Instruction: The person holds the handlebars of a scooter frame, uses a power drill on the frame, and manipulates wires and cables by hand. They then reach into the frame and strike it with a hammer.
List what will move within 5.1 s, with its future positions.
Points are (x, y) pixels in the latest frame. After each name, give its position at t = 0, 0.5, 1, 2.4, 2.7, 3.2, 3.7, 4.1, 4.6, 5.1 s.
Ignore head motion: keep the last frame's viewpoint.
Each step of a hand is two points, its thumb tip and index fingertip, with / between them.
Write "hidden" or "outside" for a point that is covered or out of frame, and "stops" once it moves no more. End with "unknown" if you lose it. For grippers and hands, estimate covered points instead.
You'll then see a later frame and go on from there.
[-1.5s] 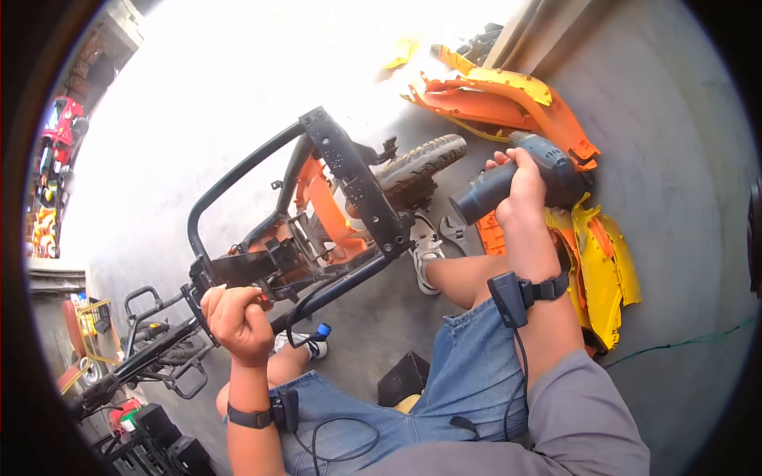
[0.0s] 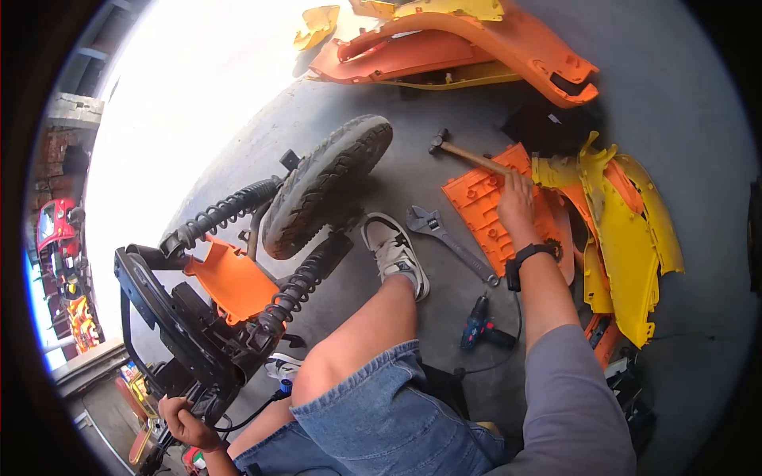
black scooter frame: (226, 297) (214, 311) (186, 332) (170, 360) (164, 362) (164, 367) (164, 371) (165, 369) (165, 364) (170, 362)
wooden-handled ball-peen hammer: (474, 158) (442, 185) (383, 154) (403, 153) (345, 143) (296, 123) (290, 169) (300, 159) (222, 100) (282, 9)
right hand: (506, 191)/(510, 172) (439, 205)/(439, 212) (397, 250)/(403, 266) (356, 295)/(366, 312) (369, 255)/(372, 277) (330, 225)/(369, 250) (325, 201)/(392, 230) (331, 184)/(393, 214) (264, 129)/(337, 191) (331, 95)/(371, 158)

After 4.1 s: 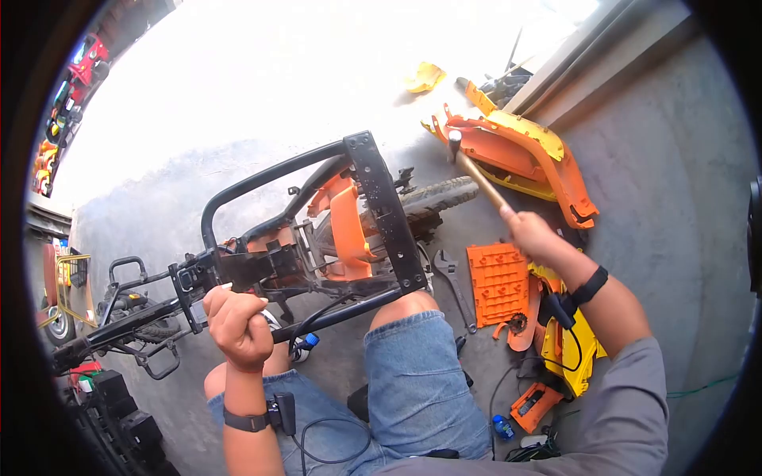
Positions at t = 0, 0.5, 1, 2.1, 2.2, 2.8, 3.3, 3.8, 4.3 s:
black scooter frame: (292, 252) (296, 248) (303, 249) (310, 251) (307, 252) (263, 283) (298, 300) (304, 308) (309, 329)
wooden-handled ball-peen hammer: (483, 184) (511, 144) (555, 144) (549, 157) (581, 167) (500, 224) (583, 272) (554, 279) (479, 286)
left hand: (253, 313)/(262, 307) (254, 311)/(262, 304) (254, 312)/(261, 306) (250, 310)/(261, 306) (253, 311)/(261, 307) (328, 310)/(307, 321) (332, 318)/(304, 332) (295, 338)/(289, 349) (317, 351)/(289, 345)
right hand: (501, 206)/(512, 235) (536, 177)/(534, 211) (558, 185)/(539, 207) (546, 193)/(543, 218) (545, 199)/(539, 218) (487, 290)/(494, 302) (559, 320)/(558, 331) (541, 324)/(538, 332) (480, 321)/(485, 325)

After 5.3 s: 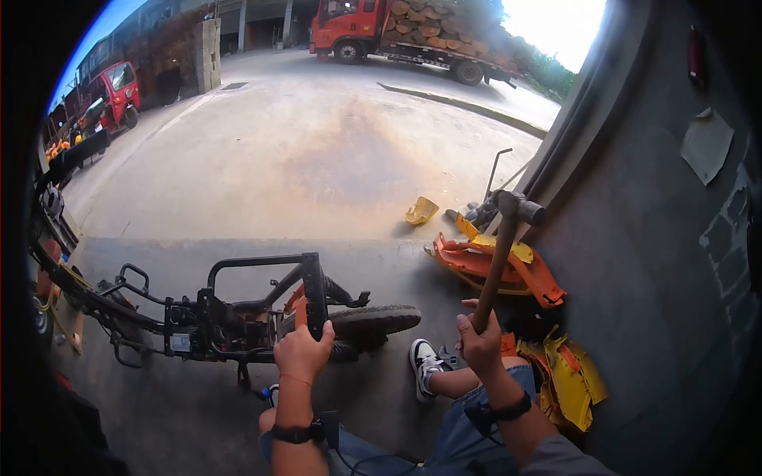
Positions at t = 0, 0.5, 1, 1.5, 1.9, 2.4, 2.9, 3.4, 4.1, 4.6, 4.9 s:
wooden-handled ball-peen hammer: (498, 264) (502, 264) (439, 307) (432, 302) (404, 341) (431, 331) (441, 322) (452, 315) (415, 343) (416, 336) (523, 279)
right hand: (458, 321)/(460, 312) (475, 317)/(475, 312) (424, 353)/(424, 350) (422, 348)/(420, 345) (407, 381)/(406, 381) (418, 367)/(417, 366) (418, 361)/(416, 360) (427, 358)/(435, 353) (418, 377)/(417, 374) (415, 377)/(414, 379) (457, 314)/(457, 307)

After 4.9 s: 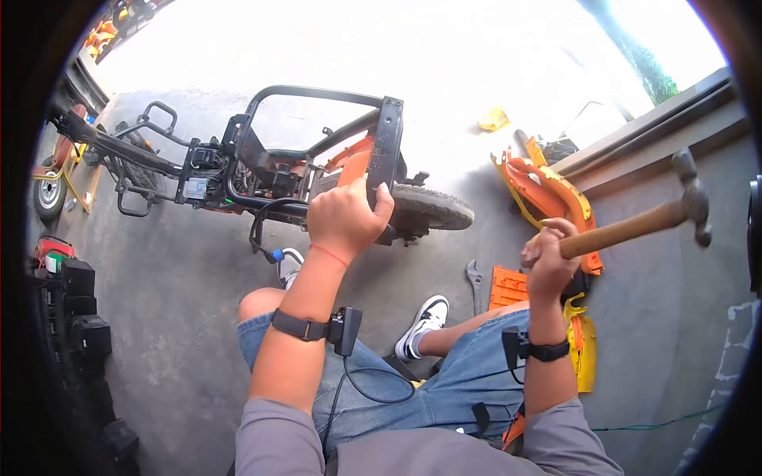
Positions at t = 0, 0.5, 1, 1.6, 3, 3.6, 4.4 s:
black scooter frame: (286, 178) (274, 181) (274, 182) (274, 178) (289, 181) (304, 179) (339, 179)
wooden-handled ball-peen hammer: (625, 228) (604, 277) (593, 275) (494, 209) (610, 228) (541, 270) (606, 233)
right hand: (544, 232)/(546, 224) (520, 236)/(522, 228) (513, 234)/(513, 228) (487, 256)/(489, 258) (549, 235)/(550, 225) (489, 261)/(491, 257) (569, 255)/(567, 247)

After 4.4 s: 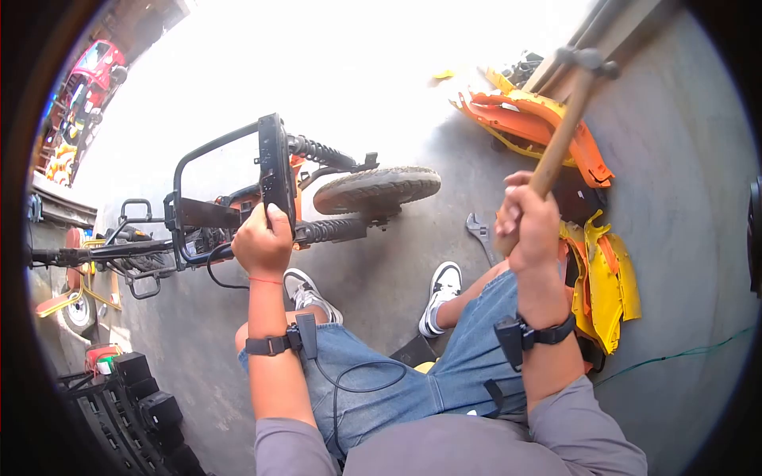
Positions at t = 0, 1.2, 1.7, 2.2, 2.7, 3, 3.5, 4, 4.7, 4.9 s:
black scooter frame: (244, 214) (245, 208) (239, 207) (236, 215) (236, 217) (232, 215) (233, 227) (232, 233) (264, 203) (255, 200)
wooden-handled ball-peen hammer: (557, 145) (641, 171) (591, 154) (603, 137) (634, 142) (436, 165) (391, 191) (423, 165) (527, 139) (542, 140)
left hand: (273, 206)/(275, 217) (269, 208)/(270, 217) (270, 209)/(271, 218) (270, 210)/(271, 223) (270, 210)/(271, 221) (272, 210)/(271, 221) (271, 209)/(270, 219) (273, 209)/(272, 214) (254, 202)/(255, 208) (234, 208)/(243, 203)
right hand: (514, 190)/(511, 181) (570, 164)/(574, 156) (513, 177)/(512, 171) (509, 161)/(509, 153) (528, 147)/(528, 141) (429, 237)/(426, 234) (419, 235)/(420, 237) (442, 223)/(441, 225) (501, 188)/(498, 183) (508, 176)/(506, 173)

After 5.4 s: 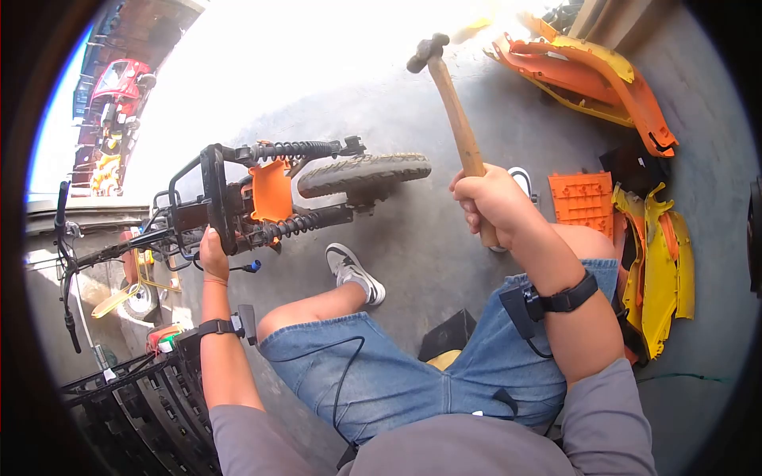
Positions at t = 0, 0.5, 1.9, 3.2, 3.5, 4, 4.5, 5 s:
wooden-handled ball-peen hammer: (460, 129) (506, 101) (474, 128) (541, 151) (472, 111) (470, 131) (444, 212) (446, 201)
left hand: (211, 228)/(225, 222) (209, 203)/(228, 210) (205, 205)/(220, 214) stops
right hand: (460, 189)/(458, 189) (467, 145)/(465, 145) (468, 184)/(468, 183) (442, 164)/(441, 158) (439, 175)/(438, 169) (441, 189)/(441, 185) (425, 256)/(422, 259) (420, 240)/(418, 241)

